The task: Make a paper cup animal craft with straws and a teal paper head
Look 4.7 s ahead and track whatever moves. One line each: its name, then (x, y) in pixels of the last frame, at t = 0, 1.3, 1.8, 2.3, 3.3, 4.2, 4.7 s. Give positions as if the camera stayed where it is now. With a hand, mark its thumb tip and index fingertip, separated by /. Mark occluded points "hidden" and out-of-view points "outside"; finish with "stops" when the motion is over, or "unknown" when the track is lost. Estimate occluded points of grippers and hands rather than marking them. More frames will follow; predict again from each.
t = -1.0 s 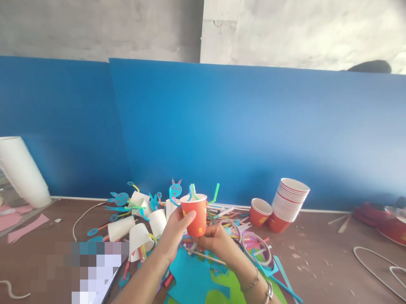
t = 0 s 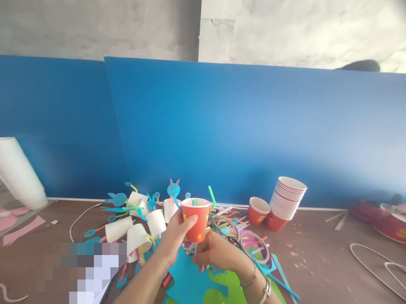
red paper cup with straws: (196, 220) (191, 214) (192, 214) (189, 218) (187, 211) stops
teal paper sheet: (190, 280) (190, 280) (189, 274) (193, 281) (200, 279) outside outside
small clear tape roll: hidden (199, 242) (199, 242) (199, 242) (199, 242) (208, 288) (209, 288)
left hand: (197, 214)/(198, 208) (194, 210)/(193, 205) (199, 214)/(195, 203) (193, 223)/(185, 206) outside/(217, 301) outside/(203, 285) outside/(206, 277)
right hand: (193, 260)/(197, 269) (206, 242)/(205, 249) (201, 295)/(193, 278) outside (207, 250)/(202, 231) outside/(204, 267) (228, 274)/(218, 267)

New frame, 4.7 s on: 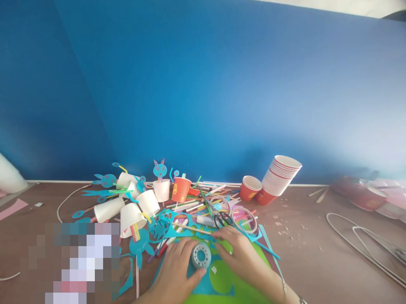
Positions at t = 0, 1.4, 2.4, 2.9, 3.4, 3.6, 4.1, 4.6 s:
left hand: (197, 269)/(199, 246) (196, 277)/(198, 249) (196, 277)/(199, 248) (195, 276)/(199, 249) (197, 277)/(200, 249) (198, 279)/(201, 250) (176, 247)/(182, 246) (161, 251)/(173, 236)
right hand: (219, 244)/(210, 238) (223, 215)/(218, 216) (206, 219)/(198, 220) (240, 215)/(243, 224) unknown

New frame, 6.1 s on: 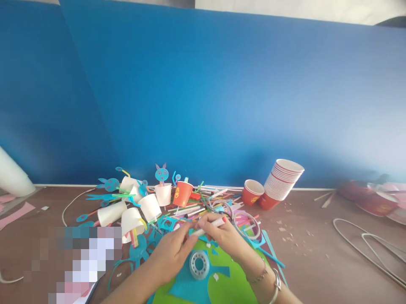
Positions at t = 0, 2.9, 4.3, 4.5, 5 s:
white marker with red end: (208, 227) (194, 234) (186, 238) (188, 234) (198, 231)
left hand: (193, 233)/(196, 232) (209, 284)/(212, 271) stops
right hand: (199, 218)/(201, 232) (186, 231)/(195, 235) (181, 235)/(190, 234) (183, 233)/(191, 234) (194, 227)/(200, 231)

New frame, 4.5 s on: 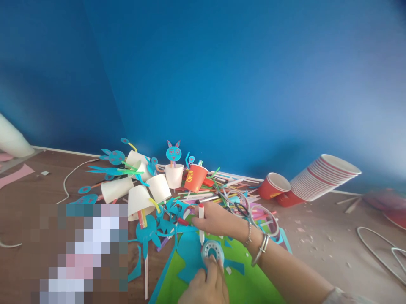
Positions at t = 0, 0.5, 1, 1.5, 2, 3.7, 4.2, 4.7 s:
white marker with red end: (202, 223) (212, 221) (231, 235) (247, 266) (250, 284) (224, 256) outside (190, 295)
left hand: (216, 275)/(222, 260) (217, 274)/(221, 261) (217, 277)/(223, 259) (218, 277)/(220, 261) (217, 277)/(220, 261) (211, 262)/(209, 247) (209, 265)/(212, 252) (214, 267)/(222, 260)
right hand: (195, 221)/(206, 224) (207, 216)/(215, 222) (222, 226)/(230, 238) (235, 249)/(245, 267) (236, 263)/(248, 285) (219, 266)/(214, 240) (241, 303)/(228, 296) (203, 302)/(189, 277)

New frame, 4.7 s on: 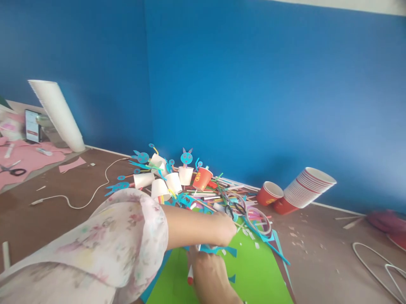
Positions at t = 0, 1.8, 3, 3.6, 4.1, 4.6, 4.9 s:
small clear tape roll: hidden hidden hidden (214, 241) (214, 239) (208, 213) (208, 213)
white marker with red end: (193, 266) (209, 275) (245, 254) (314, 229) (268, 210) (240, 199) (229, 194)
red marker cap: (190, 211) (190, 211) (190, 211) (190, 211) (190, 211) (196, 207) (199, 204)
left hand: (213, 244)/(219, 241) (213, 245)/(222, 243) (212, 245)/(217, 242) (215, 251)/(213, 237) (216, 248)/(213, 231) (195, 212)/(199, 210) (197, 206)/(200, 206)
right hand: (203, 272)/(192, 254) (213, 282)/(203, 279) (230, 247)/(232, 261) (307, 236)/(293, 219) unknown

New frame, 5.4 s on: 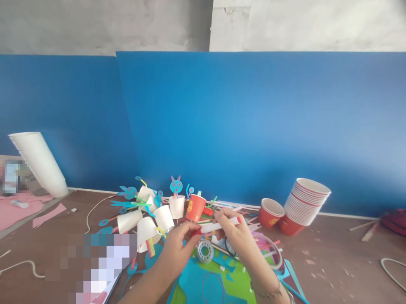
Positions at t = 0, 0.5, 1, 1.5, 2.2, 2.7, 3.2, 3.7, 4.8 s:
white marker with red end: (221, 225) (222, 231) (222, 233) (228, 247) (230, 281) (230, 284) stops
red marker cap: (196, 231) (205, 250) (197, 239) hidden hidden hidden hidden hidden hidden
left hand: (200, 233)/(201, 231) (213, 247)/(207, 249) (204, 241)/(206, 239) (214, 254)/(218, 247) outside/(200, 294) outside/(201, 295) outside/(201, 294) outside/(201, 295) outside/(200, 296)
right hand: (216, 212)/(221, 228) (214, 214)/(219, 232) (213, 219)/(218, 230) (216, 231)/(223, 247) (216, 269)/(225, 280) (215, 275)/(223, 284) (215, 274)/(223, 285) (217, 274)/(226, 283) (218, 279)/(224, 286)

